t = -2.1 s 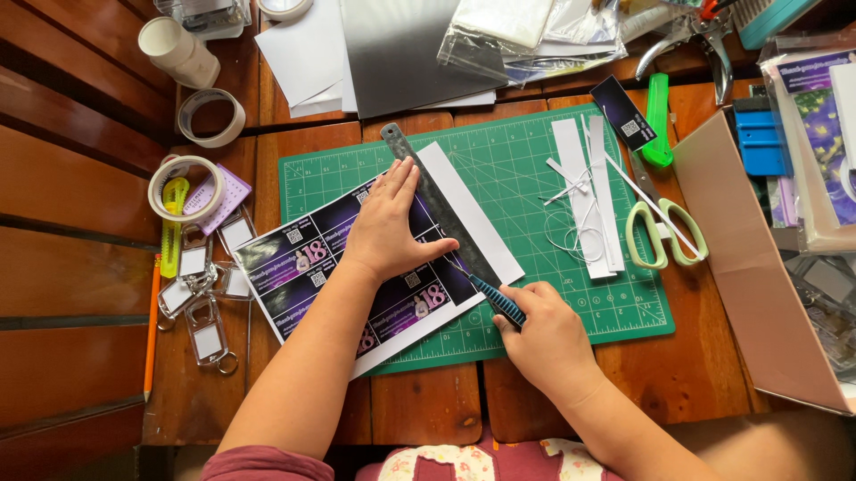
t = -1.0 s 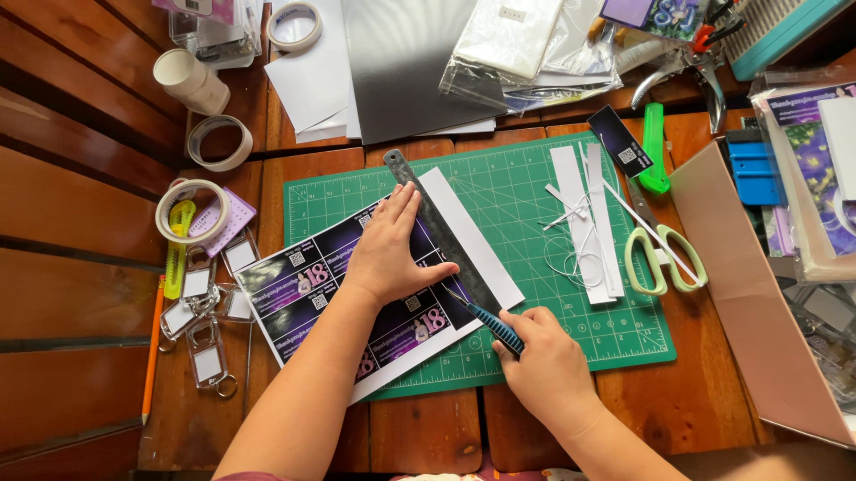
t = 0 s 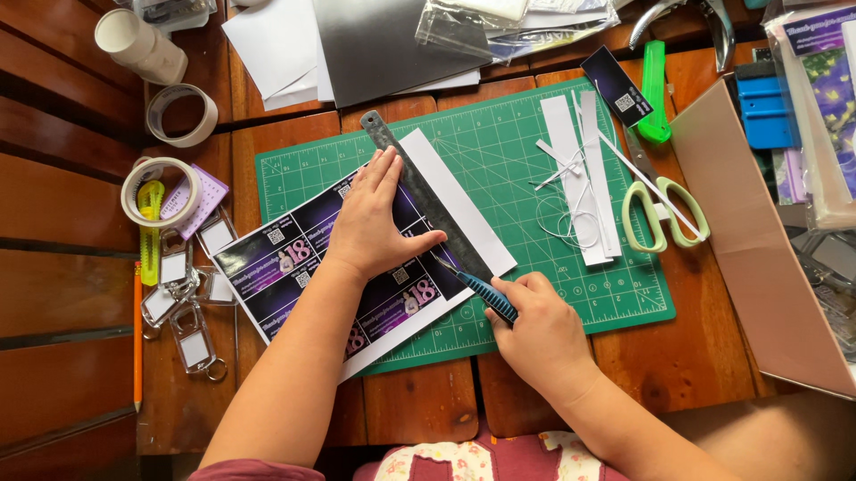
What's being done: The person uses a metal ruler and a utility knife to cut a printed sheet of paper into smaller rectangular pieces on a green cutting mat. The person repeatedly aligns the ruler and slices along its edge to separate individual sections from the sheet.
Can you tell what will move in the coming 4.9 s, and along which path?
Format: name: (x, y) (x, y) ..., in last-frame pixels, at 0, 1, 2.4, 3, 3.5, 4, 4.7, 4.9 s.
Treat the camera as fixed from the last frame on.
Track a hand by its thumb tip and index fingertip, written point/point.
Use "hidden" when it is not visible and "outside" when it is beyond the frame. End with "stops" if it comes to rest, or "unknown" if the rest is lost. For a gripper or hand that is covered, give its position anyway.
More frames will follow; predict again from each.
metal ruler: (433, 214) (443, 226) (433, 234) (442, 224) stops
blue and black utility knife: (486, 293) (544, 261) (413, 165) (433, 204) (511, 303) (540, 332) (486, 203) (519, 191)
wide white paper strip: hidden hidden hidden hidden (416, 244) (416, 244) (476, 187) (522, 180)
left hand: (444, 241)/(400, 160) (463, 259)/(397, 158) (419, 204)/(391, 159) (454, 239)/(399, 156) (463, 256)/(395, 154) stops
right hand: (491, 313)/(496, 285) (537, 285)/(527, 274) (424, 185)/(412, 149) (449, 225)/(433, 186) (521, 328)/(506, 279) (547, 360)/(531, 305) (489, 215)/(484, 195) (531, 209)/(522, 186)

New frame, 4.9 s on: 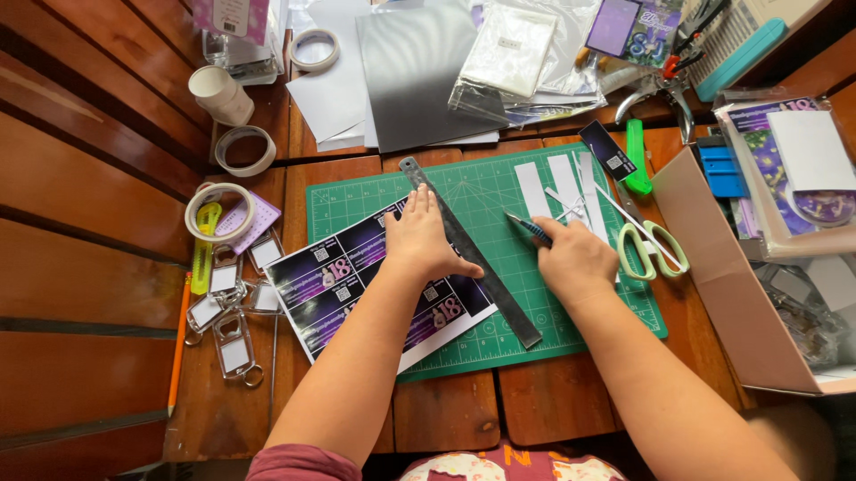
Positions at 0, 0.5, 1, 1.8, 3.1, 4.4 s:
purple printed card sheet: (383, 279) (383, 279) (388, 291) (419, 269) stops
metal ruler: (469, 253) (467, 249) (468, 247) (492, 237) (465, 265) (465, 264)
blue and black utility knife: (532, 228) (514, 298) (524, 298) (576, 302) (536, 312) (521, 333)
left hand: (485, 276)/(430, 195) (474, 262)/(421, 175) (394, 248)/(364, 217) (396, 195)/(385, 173) (462, 265)/(418, 200) (461, 265)/(419, 199)
right hand: (543, 243)/(534, 224) (507, 335)/(528, 310) (528, 329)/(531, 313) (546, 337)/(546, 311) (522, 340)/(511, 314) (513, 362)/(509, 315)

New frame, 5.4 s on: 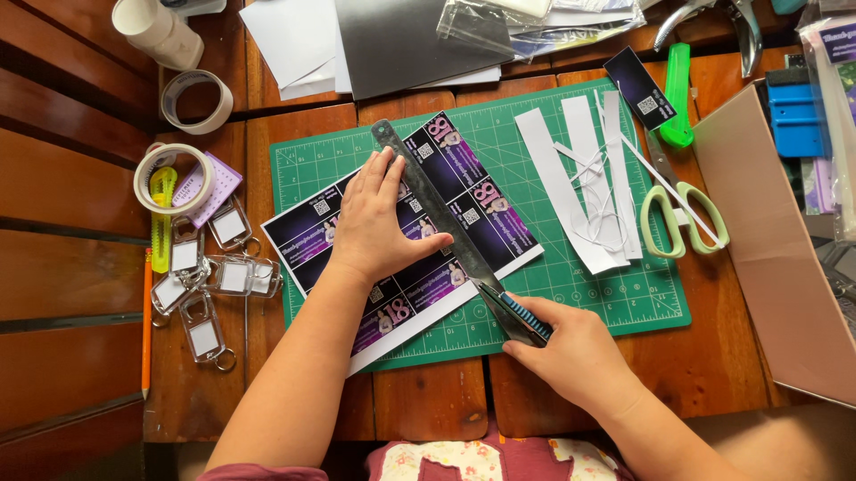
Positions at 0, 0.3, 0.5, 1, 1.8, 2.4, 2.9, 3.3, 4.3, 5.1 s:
blue and black utility knife: (519, 314) (520, 312) (530, 313) (488, 209) (417, 154) (417, 161) (462, 224) (509, 290) (529, 328) (524, 326)
left hand: (451, 239)/(400, 158) (459, 246)/(400, 154) (466, 260)/(396, 153) (467, 266)/(398, 158) (464, 264)/(398, 155) (459, 253)/(398, 158) (469, 259)/(399, 157) (470, 258)/(397, 150) (463, 248)/(399, 154) (458, 243)/(396, 155)
right hand: (512, 346)/(505, 298) (512, 346)/(505, 298) (511, 344)/(510, 305) (485, 235)/(490, 203) (424, 176)/(418, 139) (431, 181)/(416, 146) (476, 249)/(459, 206) (520, 319)/(508, 270) (511, 354)/(536, 322) (516, 352)/(533, 325)

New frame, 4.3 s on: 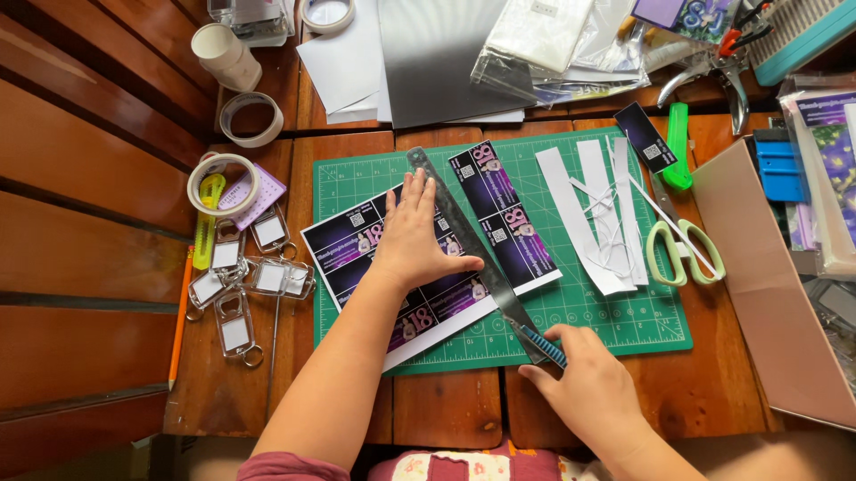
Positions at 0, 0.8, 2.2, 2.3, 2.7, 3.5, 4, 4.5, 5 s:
blue and black utility knife: (542, 346) (537, 344) (537, 343) (537, 343) (535, 344) (538, 345) (551, 338) (465, 179) (445, 184)
left hand: (485, 267)/(431, 179) (480, 262)/(428, 180) (480, 262)/(429, 180) (480, 262)/(429, 179) (480, 262)/(429, 181) (479, 262)/(429, 181) (482, 264)/(429, 179) (486, 275)/(428, 182) (474, 244)/(433, 180)
right hand: (524, 370)/(548, 341) (529, 368)/(545, 344) (535, 367)/(542, 341) (534, 367)/(541, 342) (534, 368)/(540, 338) (534, 369)/(540, 339) (525, 371)/(544, 332) (470, 201)/(464, 168) (453, 202)/(447, 171)

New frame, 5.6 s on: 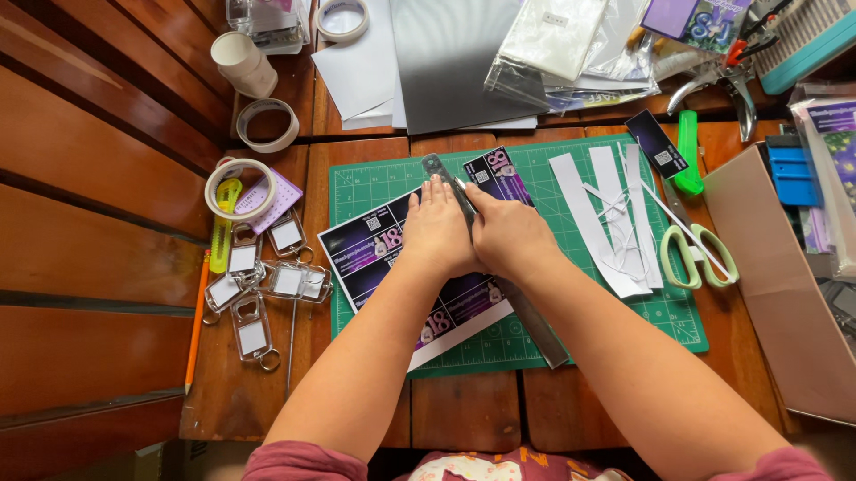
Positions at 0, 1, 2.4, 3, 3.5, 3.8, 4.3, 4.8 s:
blue and black utility knife: (468, 203) (556, 331) (538, 267) (570, 244) (577, 227) (551, 218) (513, 137) (425, 138)
purple printed two-card strip: (519, 218) (519, 218) (524, 214) (519, 215) (522, 217) (518, 215) (465, 144) (384, 146)
thin white paper sliver: hidden (490, 237) (499, 253) (521, 242) hidden hidden hidden hidden
left hand: (492, 252)/(446, 186) (503, 276)/(444, 180) (505, 277)/(443, 185) (504, 278)/(443, 186) (505, 278)/(443, 185) (506, 278)/(444, 184) (503, 277)/(443, 185) (500, 274)/(442, 183)
right hand: (481, 216)/(467, 187) (574, 367)/(557, 317) (545, 285)/(548, 272) (559, 279)/(567, 286) (566, 261)/(584, 236) (540, 267)/(573, 225) (517, 168)/(515, 152) (440, 157)/(430, 132)

